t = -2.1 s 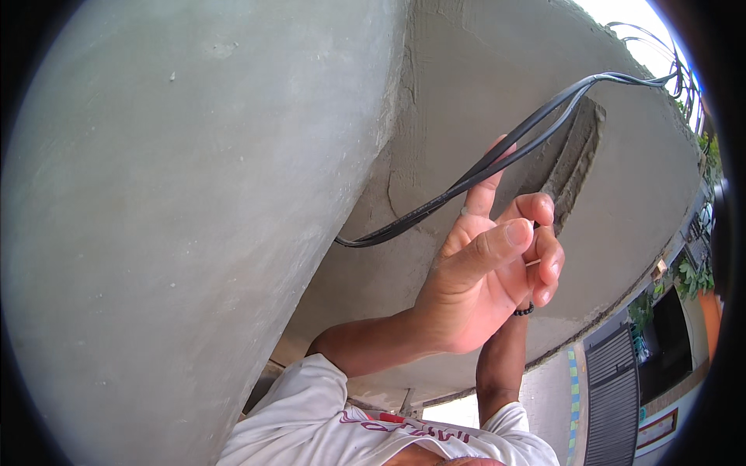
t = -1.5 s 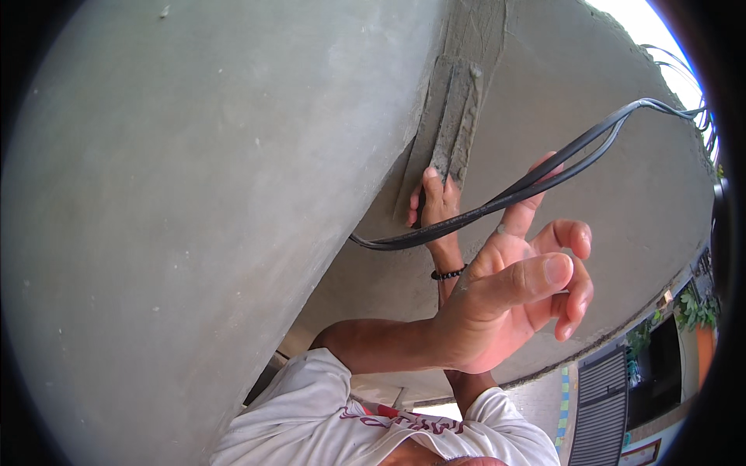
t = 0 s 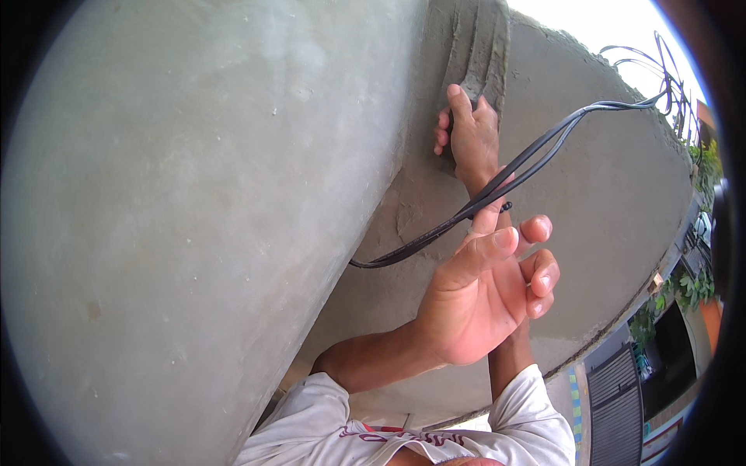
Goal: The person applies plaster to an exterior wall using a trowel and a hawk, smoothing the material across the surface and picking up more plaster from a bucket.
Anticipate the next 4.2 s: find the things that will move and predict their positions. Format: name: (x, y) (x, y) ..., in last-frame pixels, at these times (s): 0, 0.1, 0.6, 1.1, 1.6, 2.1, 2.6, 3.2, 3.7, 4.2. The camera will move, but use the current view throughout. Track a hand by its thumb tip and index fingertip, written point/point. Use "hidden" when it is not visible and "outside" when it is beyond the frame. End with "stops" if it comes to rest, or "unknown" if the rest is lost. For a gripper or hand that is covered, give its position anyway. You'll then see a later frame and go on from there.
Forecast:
rectangular plastering trowel: (472, 79) (464, 43) (565, 87) (494, 37) (567, 61) (467, 42) (623, 172) (568, 189) (437, 113) (417, 271)
bunch of black cables: (499, 186) (512, 190) (502, 195) (517, 191) (507, 200) (512, 190) (542, 199) (524, 195) (492, 198) (505, 201)
left hand: (500, 231)/(516, 171) (512, 234)/(529, 176) (510, 234)/(523, 175) (515, 231)/(541, 170) (518, 236)/(530, 176) (501, 234)/(527, 173) (501, 231)/(560, 196) (496, 221)/(552, 180) (505, 243)/(510, 177) (509, 248)/(526, 176)
right hand: (449, 86)/(453, 107) (436, 48)/(441, 68) (553, 88)/(547, 107) (499, 18)/(491, 36) (570, 52)/(563, 67) (445, 34)/(459, 50) (634, 163)/(625, 175) (555, 202)/(550, 215) (414, 118)/(417, 137) (393, 277)/(398, 286)

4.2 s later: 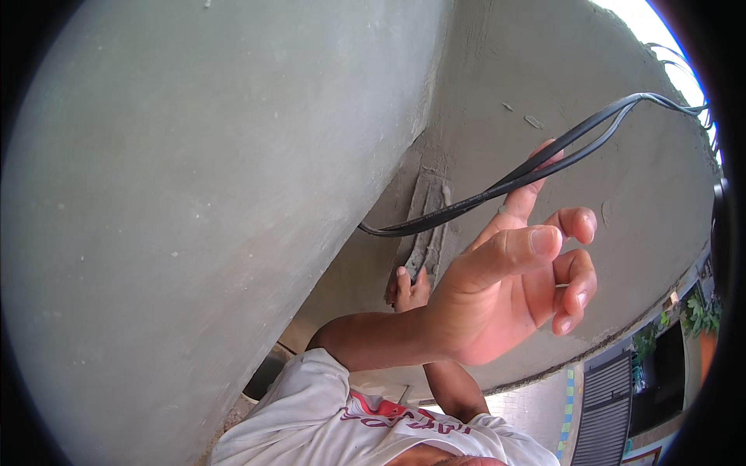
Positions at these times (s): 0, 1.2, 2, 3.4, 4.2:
rectangular plastering trowel: (422, 239) (633, 230) (557, 232) (599, 119) (699, 205)
bunch of black cables: (536, 169) (479, 125) (491, 139) (485, 149) (473, 135)
left hand: (540, 227)/(561, 144) (533, 221)/(566, 140) (504, 210)/(558, 137) (510, 238)/(548, 133) (525, 244)/(564, 152)
right hand: (396, 244)/(400, 253) (623, 248)/(613, 259) (547, 261)/(564, 265) (616, 129)/(619, 123) (703, 186)/(705, 183)

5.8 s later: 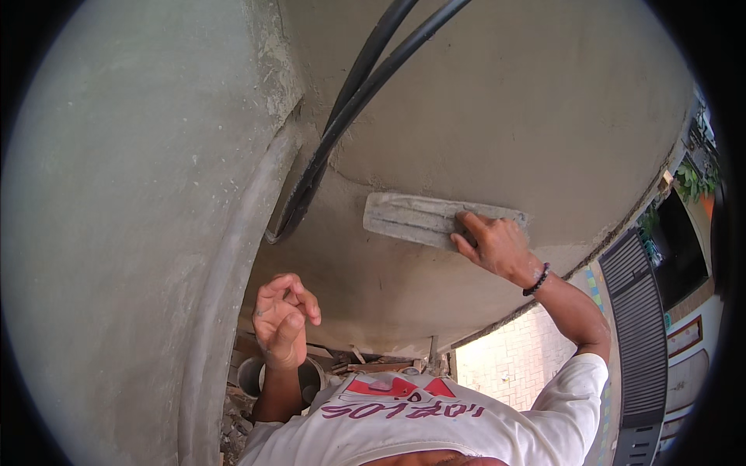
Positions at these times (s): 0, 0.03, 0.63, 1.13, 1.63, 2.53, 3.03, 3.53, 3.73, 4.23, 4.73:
rectangular plastering trowel: (443, 221) (452, 153) (412, 133) (412, 209) (407, 111) (387, 178) (347, 168) (348, 226) (364, 212) (352, 170) (369, 245)
left hand: (297, 318)/(285, 275) (291, 319)/(278, 278) (307, 315)/(298, 285) (294, 321)/(285, 294) (291, 322)/(282, 299) (280, 322)/(276, 302) (270, 328)/(266, 306) (280, 327)/(277, 304) (276, 328)/(273, 307) (282, 328)/(279, 307) (285, 324)/(284, 305)
right hand: (461, 232)/(466, 213) (479, 194)/(487, 174) (429, 145)/(439, 134) (428, 213)/(429, 202) (430, 122)/(433, 109) (398, 214)/(418, 174) (338, 207)/(363, 171) (348, 253)/(364, 221) (361, 249)/(381, 214) (340, 204)/(370, 168) (383, 264)/(390, 226)

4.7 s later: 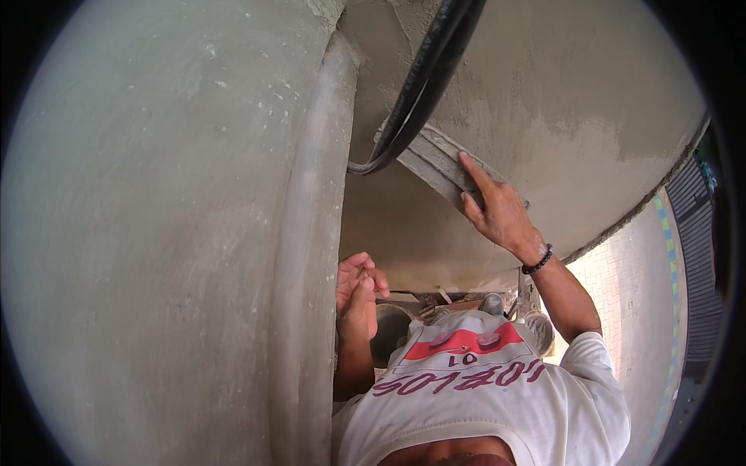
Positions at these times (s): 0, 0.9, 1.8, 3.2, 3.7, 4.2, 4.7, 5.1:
rectangular plastering trowel: (449, 169) (484, 156) (376, 88) (439, 41) (476, 152) (449, 88) outside outside
left hand: (366, 278)/(362, 255) (367, 282)/(363, 262) (373, 284)/(369, 264) (396, 272)/(392, 258) (420, 265)/(414, 245) (430, 259)/(427, 239) (433, 261)/(430, 243) (458, 260)/(456, 238)
right hand: (469, 189)/(469, 143) (495, 155)/(478, 142) (402, 97)/(384, 77) (486, 69)/(458, 36) (477, 158)/(461, 146) (470, 95)/(466, 85) outside (558, 5)/outside

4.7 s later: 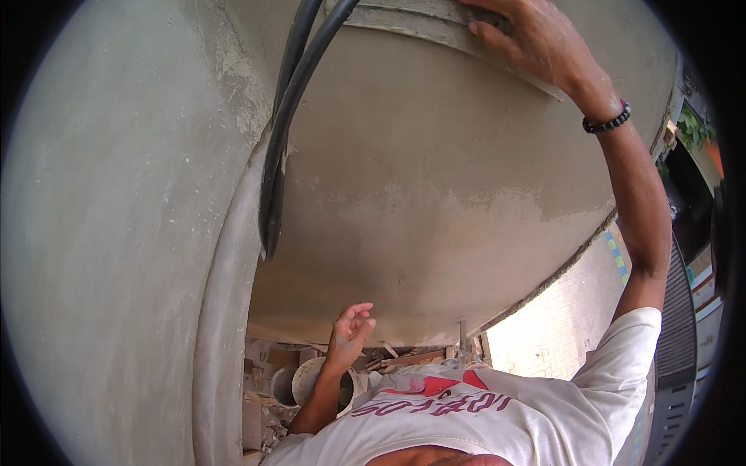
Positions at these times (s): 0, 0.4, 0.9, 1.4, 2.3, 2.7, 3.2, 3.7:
rectangular plastering trowel: (449, 26) (450, 80) (434, 176) (601, 16) (503, 71) (515, 166) (512, 197) (623, 56)
left hand: (375, 321)/(372, 305) (396, 320)/(394, 301) (404, 319)/(402, 300) (400, 321)/(398, 305) (406, 329)/(404, 310) (429, 323)/(431, 303) (404, 255)/(362, 226) (424, 251)/(375, 221)
right hand: (484, 42)/(468, 11) (496, 104)/(484, 73) (450, 187)/(437, 169) outside (541, 89)/(536, 59) (540, 187)/(541, 163) (528, 209)/(530, 189) (626, 49)/(628, 37)

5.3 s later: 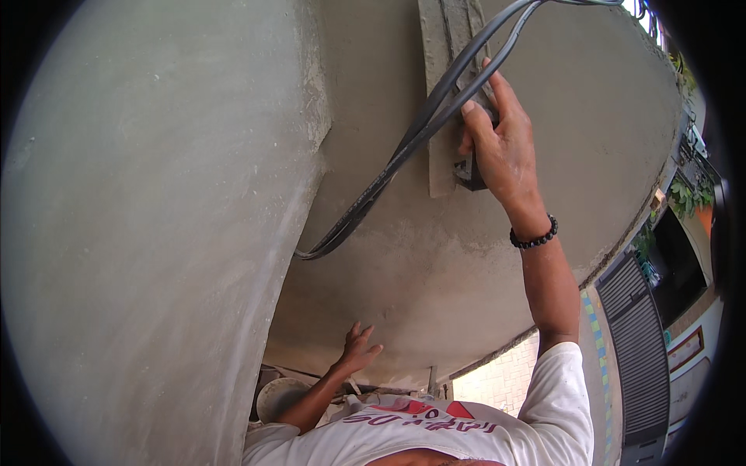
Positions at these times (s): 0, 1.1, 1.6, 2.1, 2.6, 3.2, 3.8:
rectangular plastering trowel: (455, 82) (393, 59) (369, 76) (383, 256) (366, 8) (583, 122) (488, 44)
left hand: (382, 348)/(372, 326) (359, 351)/(347, 333) (367, 349)/(355, 331) (368, 355)/(356, 336) (367, 350)/(355, 332) (369, 350)/(358, 333) (373, 351)/(361, 334)
right hand: (470, 109)/(483, 73) (378, 86)/(429, 46) (349, 103)/(391, 71) (378, 284)/(402, 253) (344, 23)/outside (599, 129)/(608, 123) (504, 52)/(505, 26)

